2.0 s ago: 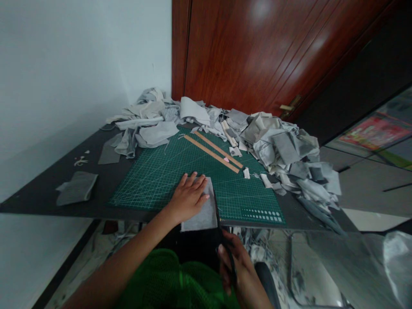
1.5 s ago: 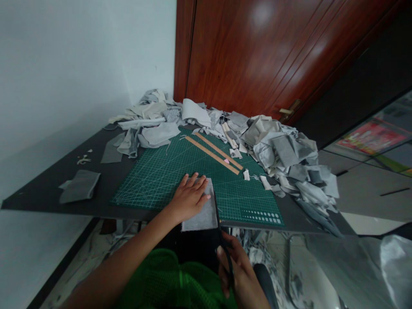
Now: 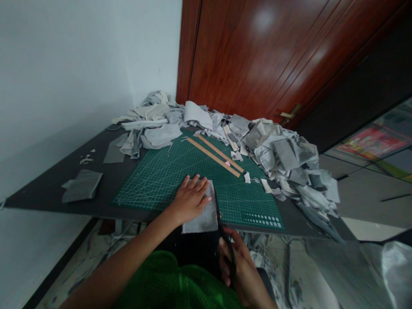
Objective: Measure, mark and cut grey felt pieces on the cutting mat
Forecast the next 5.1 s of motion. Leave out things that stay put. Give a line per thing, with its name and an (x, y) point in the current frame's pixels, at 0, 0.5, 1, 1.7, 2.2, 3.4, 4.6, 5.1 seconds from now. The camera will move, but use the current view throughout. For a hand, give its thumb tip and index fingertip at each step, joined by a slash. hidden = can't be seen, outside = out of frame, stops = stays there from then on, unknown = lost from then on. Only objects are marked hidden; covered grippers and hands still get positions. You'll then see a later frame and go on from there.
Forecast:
black scissors: (221, 231) (221, 230) (221, 230) (221, 230) (221, 224) (220, 223) stops
right hand: (221, 239)/(221, 230) (219, 237)/(219, 228) (219, 238)/(219, 228) (218, 238)/(219, 228) (222, 230)/(221, 225) (217, 229)/(217, 222) (217, 224)/(218, 219) (216, 224)/(217, 218)

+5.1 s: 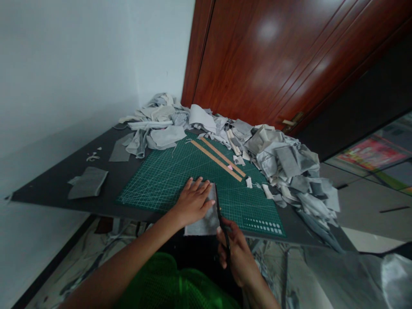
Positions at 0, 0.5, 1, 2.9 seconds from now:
grey felt rectangle: (203, 211) (203, 211) (201, 205) (191, 198)
black scissors: (221, 223) (222, 222) (281, 244) hidden
thin grey felt trimming: hidden (218, 204) (294, 227) (294, 227)
left hand: (213, 201)/(214, 186) (213, 201)/(213, 187) (204, 191)/(208, 181) (210, 204)/(215, 191)
right hand: (219, 228)/(219, 222) (224, 228)/(221, 224) (282, 256)/(279, 251) unknown

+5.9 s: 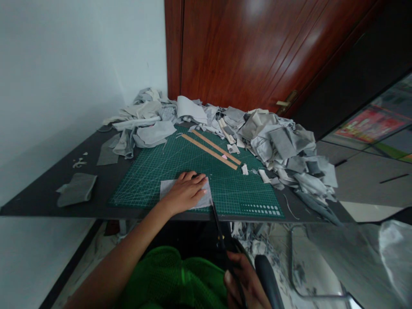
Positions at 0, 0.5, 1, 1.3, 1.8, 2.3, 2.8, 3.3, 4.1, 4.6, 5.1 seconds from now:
black scissors: hidden hidden hidden (223, 240) (221, 239) (221, 238) (221, 239) (221, 239) (220, 230) stops

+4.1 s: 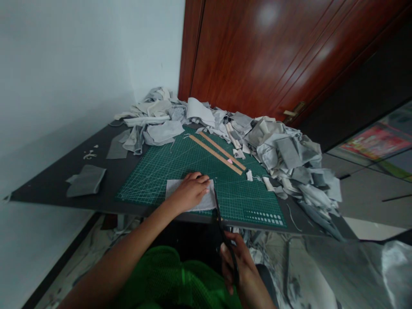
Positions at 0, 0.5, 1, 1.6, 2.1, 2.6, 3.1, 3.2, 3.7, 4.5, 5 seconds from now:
black scissors: (223, 234) (223, 234) (223, 234) (222, 227) (221, 223) (221, 224) (220, 223) (220, 223) (220, 223) (221, 218) (221, 218)
right hand: (223, 245)/(223, 237) (222, 247)/(221, 237) (221, 248)/(220, 238) (223, 236)/(223, 231) (219, 231)/(221, 226) (219, 232)/(220, 227) (218, 234)/(220, 227) (218, 234)/(220, 227) (218, 234)/(220, 226) (221, 225)/(223, 223) (218, 223)/(220, 219)

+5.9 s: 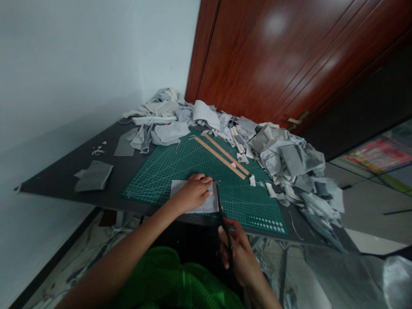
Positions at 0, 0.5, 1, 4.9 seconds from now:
black scissors: (223, 222) (223, 223) (277, 233) (221, 257)
left hand: (211, 193)/(215, 189) (211, 192)/(215, 189) (205, 198)/(212, 191) (211, 220)/(212, 181)
right hand: (220, 227)/(221, 223) (220, 228)/(221, 223) (275, 239)/(275, 242) (223, 280)/(219, 260)

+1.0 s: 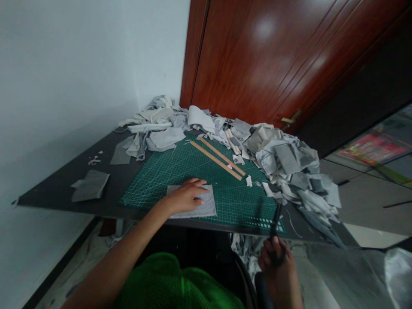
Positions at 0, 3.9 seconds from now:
black scissors: (274, 232) (219, 260)
left hand: (202, 202)/(209, 194) (208, 223)/(208, 184)
right hand: (271, 239)/(272, 241) (221, 283)/(217, 263)

